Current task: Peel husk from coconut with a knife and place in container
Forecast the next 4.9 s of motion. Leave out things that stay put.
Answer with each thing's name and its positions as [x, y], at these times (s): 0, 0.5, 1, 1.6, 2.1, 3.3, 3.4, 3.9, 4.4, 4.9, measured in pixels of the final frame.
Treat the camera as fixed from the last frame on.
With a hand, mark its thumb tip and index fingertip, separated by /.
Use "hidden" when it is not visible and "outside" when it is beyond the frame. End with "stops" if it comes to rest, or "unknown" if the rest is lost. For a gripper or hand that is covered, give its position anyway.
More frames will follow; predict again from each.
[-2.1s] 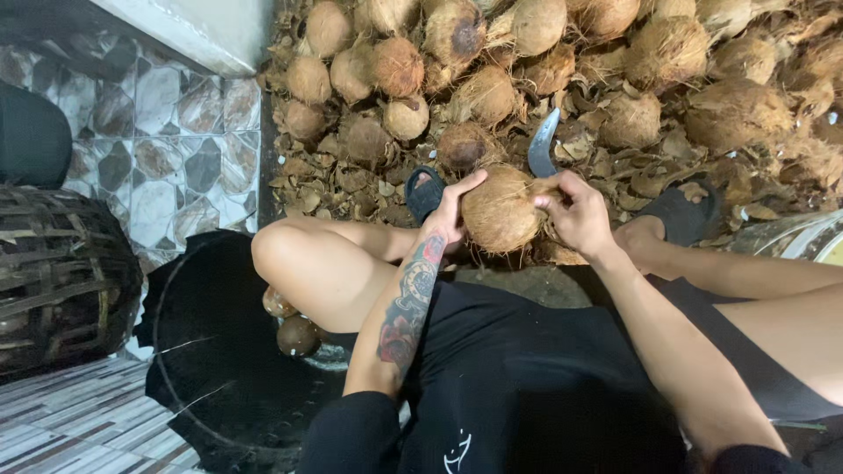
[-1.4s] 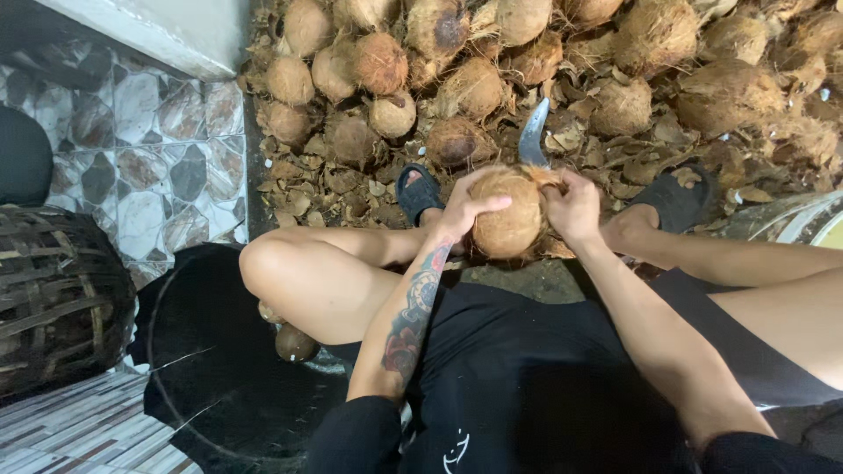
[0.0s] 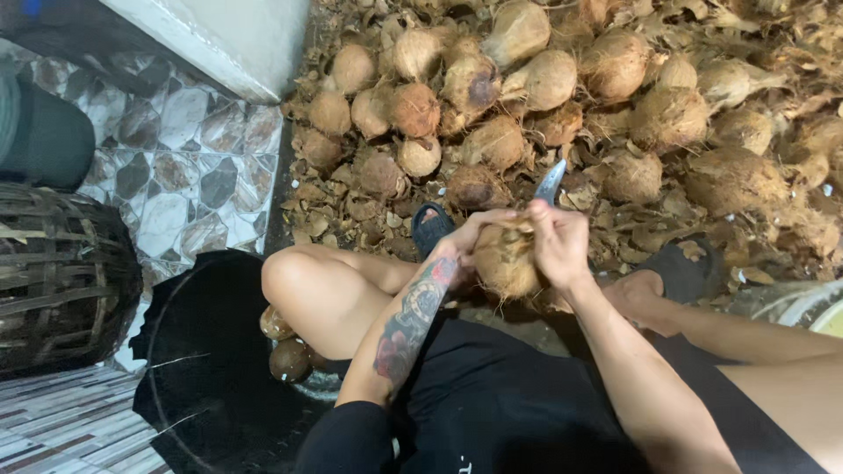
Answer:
brown coconut: [508, 261] [529, 259] [579, 229] [512, 253] [491, 222] [506, 235] [506, 237] [487, 209] [494, 221] [495, 226]
curved knife with black handle: [548, 187] [548, 187] [548, 187] [548, 187] [548, 187] [565, 157] [558, 165] [553, 164] [544, 224] [562, 222]
strip of coconut husk: [519, 222] [598, 199] [799, 100] hidden hidden hidden hidden hidden hidden hidden
strip of coconut husk: hidden hidden hidden [521, 242] hidden [792, 149] stops
left hand: [516, 222]/[529, 231] [521, 225]/[565, 196] [557, 235]/[556, 245] [519, 213]/[518, 227] [459, 205]/[495, 212] [485, 204]/[512, 221] [482, 190]/[513, 204] [455, 194]/[484, 193] [474, 201]/[492, 206] [479, 208]/[488, 217]
right hand: [532, 209]/[513, 235] [673, 119]/[617, 184] outside/[832, 76] [535, 201]/[522, 211] unknown

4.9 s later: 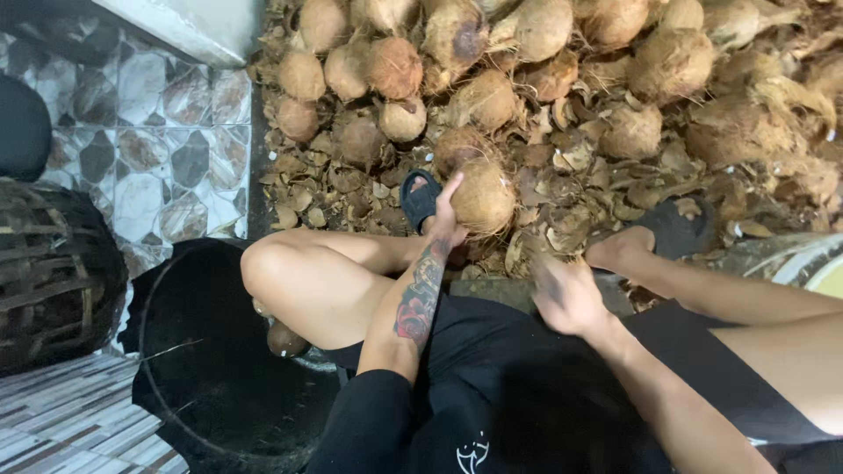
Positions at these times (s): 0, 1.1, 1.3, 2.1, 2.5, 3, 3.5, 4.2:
brown coconut: [481, 198] [477, 196] [485, 207] [474, 196] [473, 193] [476, 202] [470, 191] [472, 182]
curved knife with black handle: [540, 257] [528, 256] [555, 256] [615, 238] [567, 266] [566, 277] [551, 259] [604, 255]
left hand: [463, 180]/[473, 187] [453, 178]/[466, 182] [463, 180]/[481, 183] [439, 171]/[467, 172] [435, 177]/[461, 175] [442, 177]/[468, 177] [436, 178]/[455, 174] [433, 176]/[461, 172]
right hand: [534, 296]/[546, 311] [524, 296]/[536, 297] [536, 297]/[545, 317] [542, 283]/[545, 281] [533, 294]/[538, 305] [535, 290]/[536, 278] [518, 294]/[525, 305] [550, 287]/[555, 295]

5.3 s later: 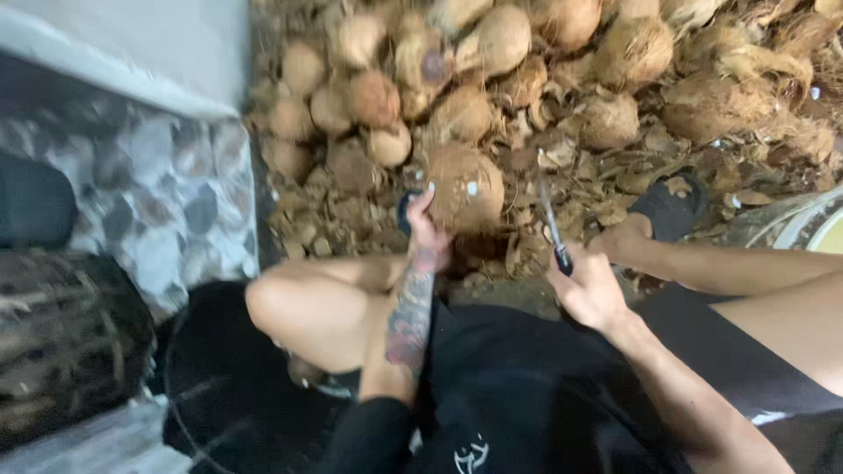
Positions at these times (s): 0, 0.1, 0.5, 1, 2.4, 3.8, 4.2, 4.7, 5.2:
brown coconut: [462, 191] [466, 203] [462, 196] [466, 197] [463, 210] [463, 208] [467, 218] [469, 221] [465, 210]
curved knife with black handle: [551, 224] [596, 197] [544, 230] [550, 258] [671, 263] [546, 256] [514, 238] [569, 268] [667, 289]
left hand: [436, 194]/[446, 188] [449, 192]/[455, 186] [447, 192]/[456, 183] [442, 195]/[447, 187] [427, 193]/[455, 192] [423, 190]/[448, 183] [439, 196]/[460, 200] [439, 203]/[453, 205] [436, 192]/[451, 192]
right hand: [555, 283]/[560, 287] [554, 286]/[558, 284] [548, 293]/[554, 313] [547, 301]/[550, 304] [555, 301]/[556, 302] [540, 295]/[545, 305] [542, 301]/[547, 297] [544, 301]/[544, 303] [545, 292]/[547, 291]

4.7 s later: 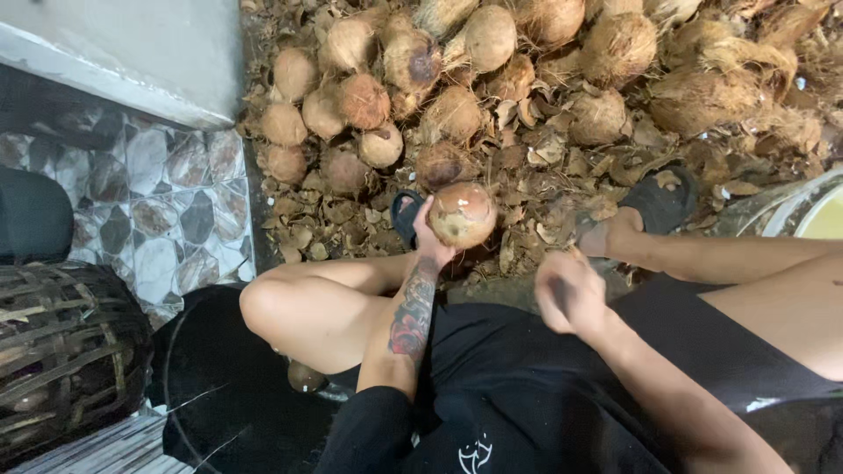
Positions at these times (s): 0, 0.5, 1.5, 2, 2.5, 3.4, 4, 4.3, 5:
brown coconut: [462, 215] [457, 204] [457, 191] [462, 188] [448, 191] [460, 202] stops
curved knife with black handle: [560, 257] [655, 272] [612, 171] [552, 217] [547, 229] [600, 297] [507, 237] [539, 204] [670, 302]
left hand: [432, 198]/[447, 200] [428, 188]/[443, 186] [433, 196]/[441, 175] [424, 185]/[448, 182] [402, 199]/[436, 180] [445, 184]/[454, 190] [450, 191]/[460, 192] [442, 184]/[461, 187] [455, 195]/[455, 185]
right hand: [536, 290]/[537, 293] [535, 281]/[538, 280] [560, 267]/[564, 274] [542, 269]/[546, 287] [546, 281]/[554, 294] [527, 282]/[532, 278] [538, 280]/[542, 283] [550, 278]/[553, 280] [523, 278]/[526, 284]

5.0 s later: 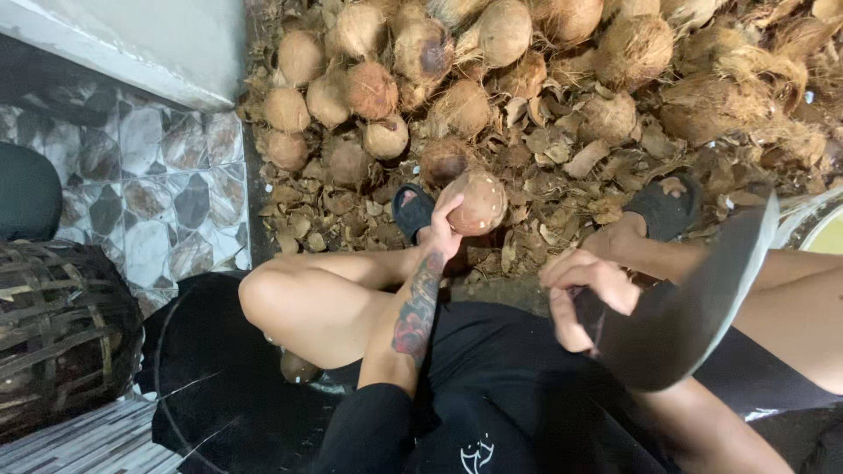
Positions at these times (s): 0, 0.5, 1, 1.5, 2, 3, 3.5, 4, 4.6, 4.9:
brown coconut: [472, 203] [469, 183] [469, 194] [466, 197] [478, 212] [463, 192] [469, 219] [469, 202] [483, 211] [465, 191]
curved knife with black handle: [685, 316] [558, 202] [550, 215] [545, 236] [542, 247] [664, 198] [629, 305] [530, 217] [541, 229] [708, 256]
left hand: [462, 195]/[462, 185] [448, 188]/[448, 170] [436, 179]/[461, 177] [430, 183]/[451, 180] [450, 188]/[462, 189] [428, 183]/[452, 177] [445, 197]/[461, 198] [436, 193]/[457, 183] [479, 216]/[471, 199] [431, 185]/[456, 179]
right hand: [535, 284]/[537, 290] [528, 296]/[528, 310] [550, 282]/[553, 289] [553, 289]/[561, 294] [550, 290]/[561, 307] [542, 304]/[549, 309] [537, 292]/[544, 293] [512, 300]/[523, 299] [545, 304]/[548, 308] [550, 312]/[551, 318]

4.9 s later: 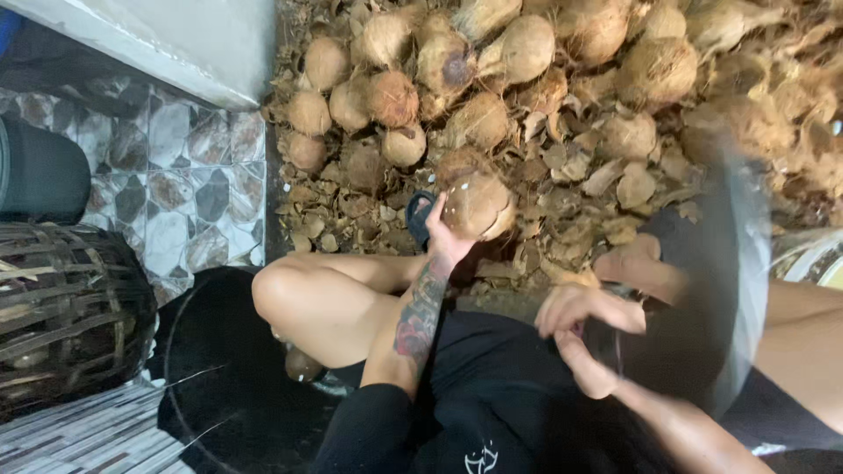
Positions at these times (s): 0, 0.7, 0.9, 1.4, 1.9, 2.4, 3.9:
curved knife with black handle: [718, 290] [708, 356] [540, 266] [526, 263] [510, 252] [550, 301] [539, 183]
left hand: [444, 198]/[469, 193] [461, 203]/[465, 201] [444, 197]/[458, 190] [439, 196]/[465, 197] [436, 190]/[467, 188] [453, 193]/[478, 197] [437, 191]/[465, 192]
right hand: [555, 334]/[556, 340] [551, 310]/[553, 310] [531, 304]/[534, 302] [539, 310]/[547, 313] [535, 309]/[541, 305] [552, 305]/[556, 300] [546, 241]/[563, 227]

